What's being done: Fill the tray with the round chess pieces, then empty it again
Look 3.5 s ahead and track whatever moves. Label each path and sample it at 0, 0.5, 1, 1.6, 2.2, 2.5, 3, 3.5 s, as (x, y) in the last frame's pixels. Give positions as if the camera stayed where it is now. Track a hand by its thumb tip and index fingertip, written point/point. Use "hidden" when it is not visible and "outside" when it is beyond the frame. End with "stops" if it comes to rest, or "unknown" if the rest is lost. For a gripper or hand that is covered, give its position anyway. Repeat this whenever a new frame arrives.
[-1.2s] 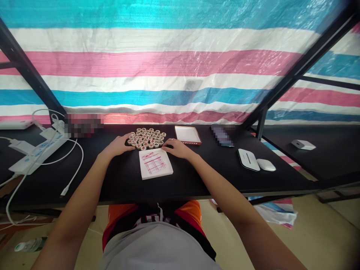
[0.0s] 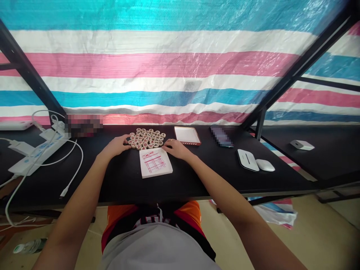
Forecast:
left hand: (130, 146)/(131, 136) (128, 142)/(133, 135) (154, 158)/(150, 157) (155, 166)/(150, 157) (152, 155)/(150, 157) (152, 159)/(149, 154) (153, 159)/(150, 157) (151, 154)/(153, 152)

